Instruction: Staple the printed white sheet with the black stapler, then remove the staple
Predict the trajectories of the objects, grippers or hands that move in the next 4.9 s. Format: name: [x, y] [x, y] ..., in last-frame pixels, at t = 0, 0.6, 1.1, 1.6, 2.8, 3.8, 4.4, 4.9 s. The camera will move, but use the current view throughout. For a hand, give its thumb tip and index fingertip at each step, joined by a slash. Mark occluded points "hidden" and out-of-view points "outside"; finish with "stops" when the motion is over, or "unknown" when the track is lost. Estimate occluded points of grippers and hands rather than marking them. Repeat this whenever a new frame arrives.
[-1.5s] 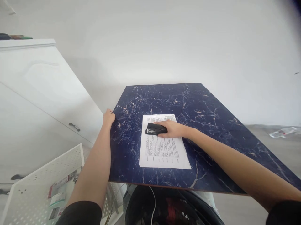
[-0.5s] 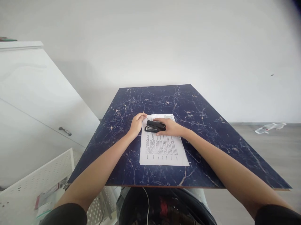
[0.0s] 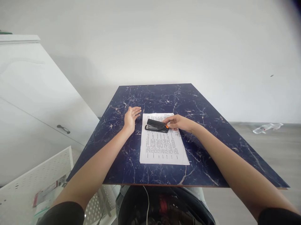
black stapler with orange button: [157, 126] [157, 125] [157, 118] [160, 116] [160, 124] stops
small strip of staples: hidden hidden hidden hidden [170, 107] [188, 101] stops
small strip of staples: hidden hidden hidden hidden hidden [133, 100] [126, 106] [136, 106]
left hand: [130, 106]/[139, 108] [130, 106]/[138, 109] [138, 107]/[145, 112] [145, 114]/[146, 113] [149, 111]/[148, 112] [114, 109]/[118, 110] [125, 106]/[125, 106] [137, 108]/[135, 104]
right hand: [166, 127]/[162, 126] [162, 129]/[159, 124] [164, 123]/[155, 121] [166, 118]/[161, 114] [172, 107]/[169, 108] [136, 103]/[133, 101] [131, 107]/[127, 106] [139, 108]/[135, 107]

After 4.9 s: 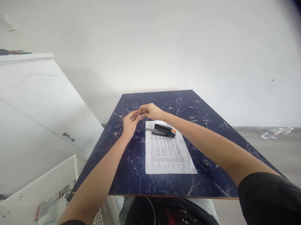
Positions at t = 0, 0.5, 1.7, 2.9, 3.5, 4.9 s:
black stapler with orange button: [164, 131] [164, 130] [165, 130] [165, 131] [167, 131] [213, 131]
printed white sheet: [167, 148] [167, 148] [167, 148] [167, 148] [167, 148] [214, 147]
small strip of staples: [140, 113] [148, 123] [151, 129] hidden hidden hidden
left hand: [142, 116]/[139, 111] [149, 125]/[149, 122] [152, 131]/[150, 130] [154, 129]/[158, 125] [144, 121]/[141, 117] [143, 121]/[141, 117]
right hand: [144, 116]/[140, 114] [170, 124]/[170, 125] [167, 129]/[167, 128] [169, 137]/[165, 128] [167, 135]/[166, 132] [211, 119]/[215, 122]

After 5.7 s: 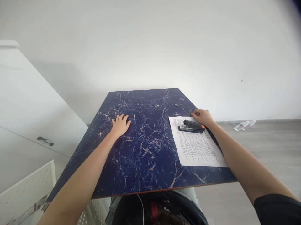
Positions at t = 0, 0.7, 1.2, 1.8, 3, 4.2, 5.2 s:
black stapler with orange button: [192, 126] [192, 126] [192, 126] [192, 126] [119, 132] [160, 123] [177, 122]
printed white sheet: [196, 141] [190, 143] [148, 143] [118, 148] [126, 147] [157, 143] [147, 140]
left hand: [130, 121]/[128, 116] [129, 118]/[128, 116] [89, 115]/[95, 117] [90, 116]/[95, 118] [94, 118]/[98, 119] [144, 130]/[144, 121] [140, 125]/[142, 121]
right hand: [192, 114]/[195, 117] [171, 113]/[169, 107] [140, 110]/[142, 106] [110, 114]/[110, 110] [127, 137]/[127, 131] [161, 126]/[158, 121] [179, 125]/[174, 121]

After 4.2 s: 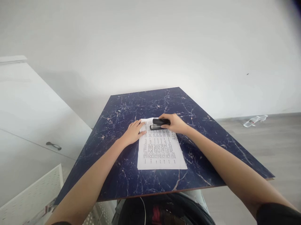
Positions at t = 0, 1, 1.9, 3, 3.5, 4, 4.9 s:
black stapler with orange button: [160, 124] [179, 121] [175, 122] [171, 122] [170, 122] stops
printed white sheet: [159, 144] [149, 141] [147, 139] stops
left hand: [145, 131]/[145, 122] [141, 127]/[142, 123] [138, 125]/[139, 121] [139, 125]/[140, 121] stops
right hand: [162, 126]/[158, 122] [181, 124]/[175, 121] [172, 125]/[173, 124] [166, 115]/[174, 123] [164, 116]/[171, 124] stops

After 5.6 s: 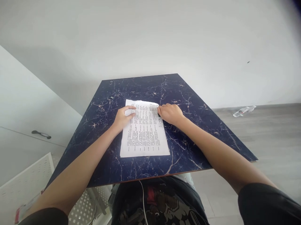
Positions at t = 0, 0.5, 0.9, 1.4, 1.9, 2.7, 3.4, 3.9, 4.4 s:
black stapler with orange button: [161, 113] [170, 113] [171, 103] [147, 118] [151, 117] [152, 117] [152, 117] [151, 117] [148, 112]
left hand: [134, 114]/[136, 109] [133, 114]/[133, 111] [141, 130]/[145, 119] [143, 129]/[143, 113] [143, 128]/[143, 112] [130, 106]/[136, 108] [126, 103]/[134, 107] [128, 103]/[135, 107] [134, 108]/[139, 107]
right hand: [158, 108]/[162, 113] [171, 116]/[173, 114] [172, 106]/[174, 104] [150, 121]/[152, 119] [154, 121]/[154, 116] [161, 114]/[160, 115] [161, 115]/[160, 114] [154, 121]/[154, 118] [154, 117]/[146, 119]

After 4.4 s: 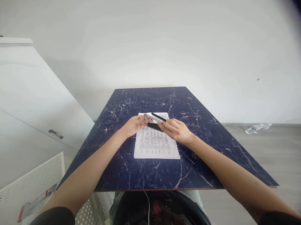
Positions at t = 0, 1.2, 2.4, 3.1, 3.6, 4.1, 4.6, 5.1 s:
black stapler with orange button: [159, 121] [158, 128] [148, 129] [148, 129] [148, 129] [148, 129] [157, 128] [157, 128]
small strip of staples: hidden hidden hidden [121, 105] [129, 109] [141, 123] [145, 130] hidden
left hand: [145, 117]/[149, 116] [154, 127]/[151, 134] [133, 110]/[136, 118] [124, 109]/[129, 117] [133, 111]/[130, 108] [142, 124]/[143, 122] [144, 132]/[146, 131] [146, 131]/[147, 130]
right hand: [164, 127]/[156, 128] [153, 131]/[147, 124] [179, 99]/[180, 99] [124, 107]/[121, 106] [131, 109]/[130, 109] [157, 117]/[154, 112] [158, 127]/[155, 126] [157, 127]/[155, 126]

